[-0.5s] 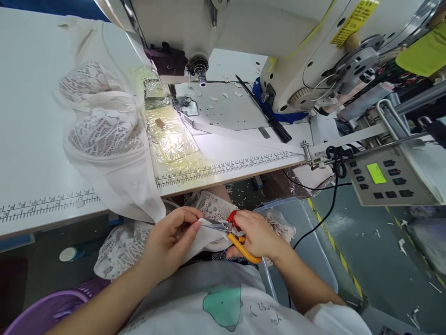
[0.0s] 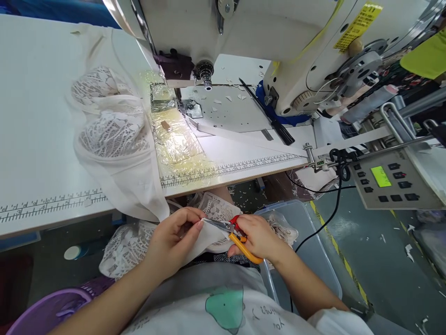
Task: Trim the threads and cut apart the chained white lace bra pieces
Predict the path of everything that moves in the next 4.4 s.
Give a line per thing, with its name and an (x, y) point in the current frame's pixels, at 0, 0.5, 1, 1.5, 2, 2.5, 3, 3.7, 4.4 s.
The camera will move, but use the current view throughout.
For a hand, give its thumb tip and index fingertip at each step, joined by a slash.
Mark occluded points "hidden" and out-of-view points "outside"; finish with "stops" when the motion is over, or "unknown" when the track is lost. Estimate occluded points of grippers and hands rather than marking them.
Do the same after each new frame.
scissors with red and orange handles: (234, 233) (253, 221) (242, 234) (247, 238) (241, 238) (239, 235) (238, 236) (240, 238) (254, 230)
white lace bra piece: (208, 233) (213, 233) (212, 238) (210, 241) (209, 243) (210, 244) (210, 244) (212, 244) (220, 239)
left hand: (199, 222)/(201, 230) (200, 224)/(205, 228) (200, 230)/(202, 235) (196, 230)/(200, 239) (201, 234)/(208, 240) (203, 234)/(206, 241) (204, 234)/(206, 240) (204, 235)/(205, 243) (207, 233)/(208, 241)
right hand: (221, 259)/(240, 238) (236, 245)/(244, 222) (226, 244)/(239, 235) (233, 243)/(247, 241) (230, 246)/(247, 244) (227, 249)/(239, 234) (225, 253)/(243, 240) (227, 266)/(243, 243) (234, 247)/(253, 234)

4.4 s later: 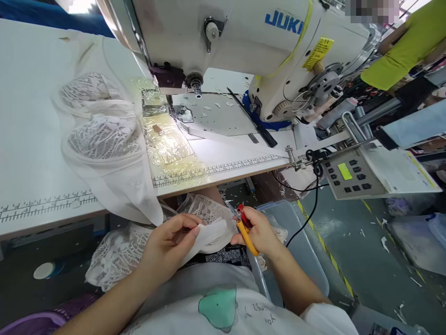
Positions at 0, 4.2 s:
scissors with red and orange handles: (242, 224) (171, 231)
white lace bra piece: (103, 130) (105, 299)
left hand: (198, 228)/(200, 235) (76, 284)/(59, 319)
right hand: (224, 240)/(242, 229) (187, 237)/(184, 236)

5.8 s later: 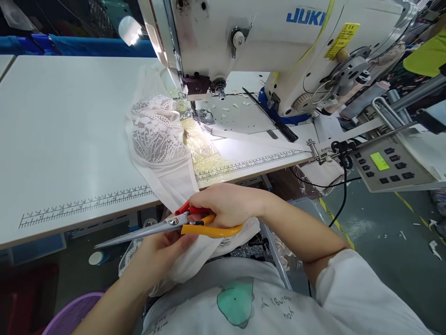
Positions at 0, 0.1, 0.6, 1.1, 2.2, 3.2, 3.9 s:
scissors with red and orange handles: (181, 222) (182, 223) (232, 248) (228, 247) (223, 248) (277, 214) (220, 245)
right hand: (196, 230)/(207, 219) (199, 232)/(206, 220) (227, 286)/(245, 254) (225, 284)/(242, 259) (214, 284)/(238, 256) (257, 222)/(260, 219) (218, 252)/(218, 250)

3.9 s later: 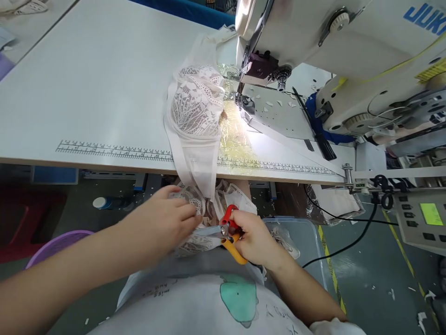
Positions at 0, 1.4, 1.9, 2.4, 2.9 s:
scissors with red and orange handles: (229, 233) (280, 212) (267, 220) (260, 235) (261, 234)
white lace bra piece: (202, 233) (236, 223) (232, 230) (228, 234) (226, 237)
left hand: (177, 225)/(199, 227) (244, 223)/(252, 204) (246, 219)/(240, 229) (245, 218)/(232, 224) (243, 219)/(231, 222)
right hand: (225, 239)/(226, 237) (254, 217)/(260, 214) (263, 244)/(256, 228) (261, 260)/(263, 245) (249, 245)/(266, 246)

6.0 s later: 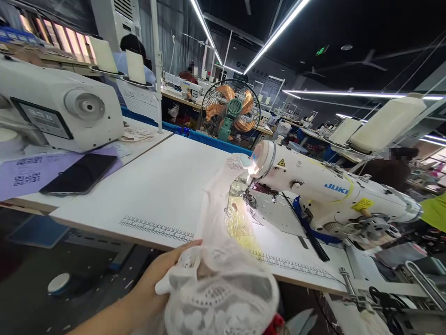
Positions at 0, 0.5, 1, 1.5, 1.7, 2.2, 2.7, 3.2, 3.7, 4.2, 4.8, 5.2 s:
scissors with red and orange handles: hidden hidden outside (194, 318) (201, 300) (223, 277) (225, 275) (250, 295) outside outside outside (295, 326)
white lace bra piece: (217, 223) (208, 260) outside (176, 333) outside (229, 329) (236, 328) (223, 324) (223, 331) (226, 334) (240, 333) (228, 331)

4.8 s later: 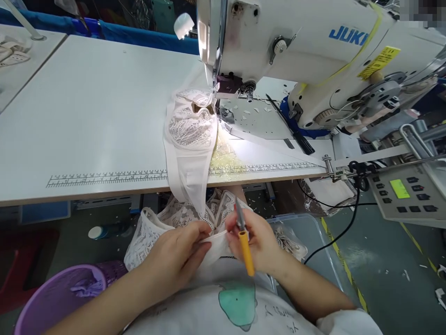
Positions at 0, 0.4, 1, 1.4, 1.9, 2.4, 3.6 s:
scissors with red and orange handles: (242, 234) (269, 214) (236, 238) (253, 235) (260, 217) (262, 232) (229, 245)
white lace bra piece: (209, 242) (206, 238) (194, 246) (211, 236) (225, 238) (221, 238) (191, 240)
left hand: (202, 240)/(207, 236) (186, 235)/(186, 243) (164, 232)/(181, 235) (197, 224)/(206, 203) (224, 225)/(231, 212) (217, 225)/(230, 225) (169, 229)/(180, 232)
right hand: (227, 239)/(233, 232) (258, 220)/(256, 210) (230, 243)/(238, 240) (236, 242)/(240, 236) (235, 227)/(240, 223) (235, 230)/(245, 229) (226, 239)/(224, 244)

